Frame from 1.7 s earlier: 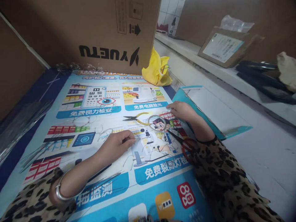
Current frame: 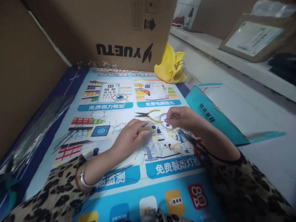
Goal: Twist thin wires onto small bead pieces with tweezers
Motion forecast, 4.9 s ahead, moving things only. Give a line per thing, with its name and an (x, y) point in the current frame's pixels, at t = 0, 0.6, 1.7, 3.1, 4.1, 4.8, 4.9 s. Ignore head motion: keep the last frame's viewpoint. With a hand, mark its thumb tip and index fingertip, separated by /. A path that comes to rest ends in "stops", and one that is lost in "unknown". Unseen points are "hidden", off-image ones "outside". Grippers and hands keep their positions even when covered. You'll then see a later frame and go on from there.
thin silver wire with small beads: (152, 128) (145, 130) (120, 133) (135, 127) (145, 133) stops
left hand: (147, 131)/(149, 125) (145, 130)/(143, 133) (108, 142)/(110, 145) (133, 127)/(131, 131) (140, 133)/(143, 135) (144, 131)/(142, 131) (144, 130)/(141, 130)
right hand: (169, 122)/(170, 122) (147, 130)/(149, 131) (180, 110)/(182, 113) (183, 108)/(181, 107) (148, 134)/(148, 136) (145, 129)/(148, 128) (145, 129)/(148, 128)

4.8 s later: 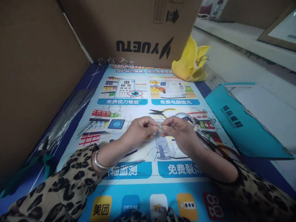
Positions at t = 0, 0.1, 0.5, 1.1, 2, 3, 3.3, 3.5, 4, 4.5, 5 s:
thin silver wire with small beads: (160, 128) (160, 128) (159, 128) (150, 120) (147, 124) (149, 124) (156, 122) (162, 125) (161, 129) (160, 130) (159, 130)
left hand: (160, 128)/(157, 128) (160, 128)/(156, 128) (162, 128)/(156, 129) (149, 121)/(146, 122) (147, 126)/(146, 127) (148, 124)/(146, 126) (154, 122)/(153, 125) (160, 122)/(161, 130) (151, 130)/(156, 131) (156, 134)/(154, 136) (154, 130)/(157, 131)
right hand: (161, 127)/(164, 126) (161, 126)/(163, 126) (161, 126)/(163, 126) (205, 110)/(207, 114) (214, 115)/(213, 118) (213, 110)/(209, 111) (194, 114)/(189, 114) (176, 128)/(170, 131) (165, 132)/(165, 134) (167, 131)/(166, 136) (162, 133)/(161, 132)

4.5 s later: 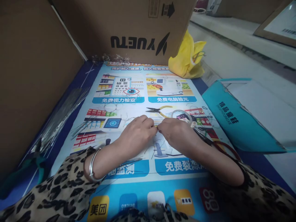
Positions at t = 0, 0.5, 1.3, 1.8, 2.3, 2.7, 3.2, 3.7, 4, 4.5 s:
thin silver wire with small beads: (157, 128) (155, 128) (156, 127) (139, 119) (145, 128) stops
left hand: (153, 132)/(151, 135) (151, 128)/(154, 129) (157, 129)/(153, 129) (135, 120)/(135, 123) (144, 128)/(140, 132) (145, 125)/(140, 130) stops
right hand: (164, 129)/(163, 134) (159, 131)/(158, 130) (157, 125)/(159, 125) (201, 107)/(199, 108) (209, 113)/(207, 115) (203, 114)/(203, 114) (209, 110)/(208, 111) (207, 105)/(203, 107) (208, 103)/(204, 105) (201, 110)/(201, 113)

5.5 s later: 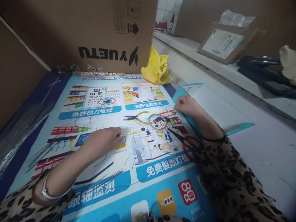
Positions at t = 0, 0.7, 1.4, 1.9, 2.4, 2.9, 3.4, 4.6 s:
thin silver wire with small beads: (123, 136) (124, 135) (138, 137) (135, 137) (127, 133) (122, 140) stops
left hand: (122, 136)/(118, 140) (123, 136)/(118, 140) (136, 140)/(139, 141) (134, 137)/(132, 141) (126, 134)/(124, 135) (121, 141)/(114, 146) (121, 142)/(114, 145) (121, 140)/(116, 142)
right hand: (177, 107)/(178, 107) (175, 111)/(173, 112) (140, 133)/(138, 136) (135, 132)/(137, 133) (157, 118)/(156, 122) (173, 126)/(174, 124) (179, 121)/(178, 122) (176, 112)/(180, 117)

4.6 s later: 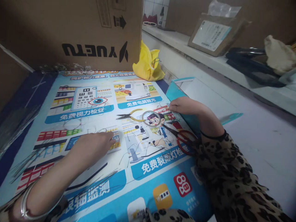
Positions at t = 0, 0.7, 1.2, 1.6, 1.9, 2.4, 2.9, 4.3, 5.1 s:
thin silver wire with small beads: (116, 139) (116, 138) (116, 138) (116, 138) (116, 137) (125, 134) (125, 136) (122, 138) (118, 147)
left hand: (114, 139)/(109, 143) (114, 140)/(109, 142) (115, 140)/(109, 142) (114, 141)/(110, 142) (113, 140)/(110, 141) (125, 135)/(126, 130) (127, 138)/(129, 127) (120, 132)/(120, 136) (68, 131)/(76, 131)
right hand: (169, 108)/(174, 112) (171, 106)/(169, 109) (160, 107)/(160, 109) (161, 108)/(161, 109) (165, 106)/(165, 107) (128, 136)/(129, 133) (123, 141)/(126, 139) (121, 135)/(125, 140) (119, 145)/(123, 149)

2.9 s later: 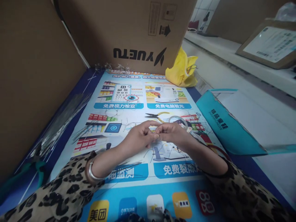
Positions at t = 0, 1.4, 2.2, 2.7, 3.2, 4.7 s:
thin silver wire with small beads: (156, 133) (152, 134) (146, 142) (146, 142) (146, 142) (151, 132)
left hand: (159, 136)/(160, 126) (152, 128)/(151, 132) (112, 117)/(116, 119) (120, 122)/(122, 125) (122, 122)/(123, 125) (128, 124)/(130, 128)
right hand: (155, 137)/(156, 136) (153, 132)/(154, 137) (147, 140)/(149, 145) (149, 142)/(149, 145) (148, 141)/(150, 146) (153, 131)/(154, 135)

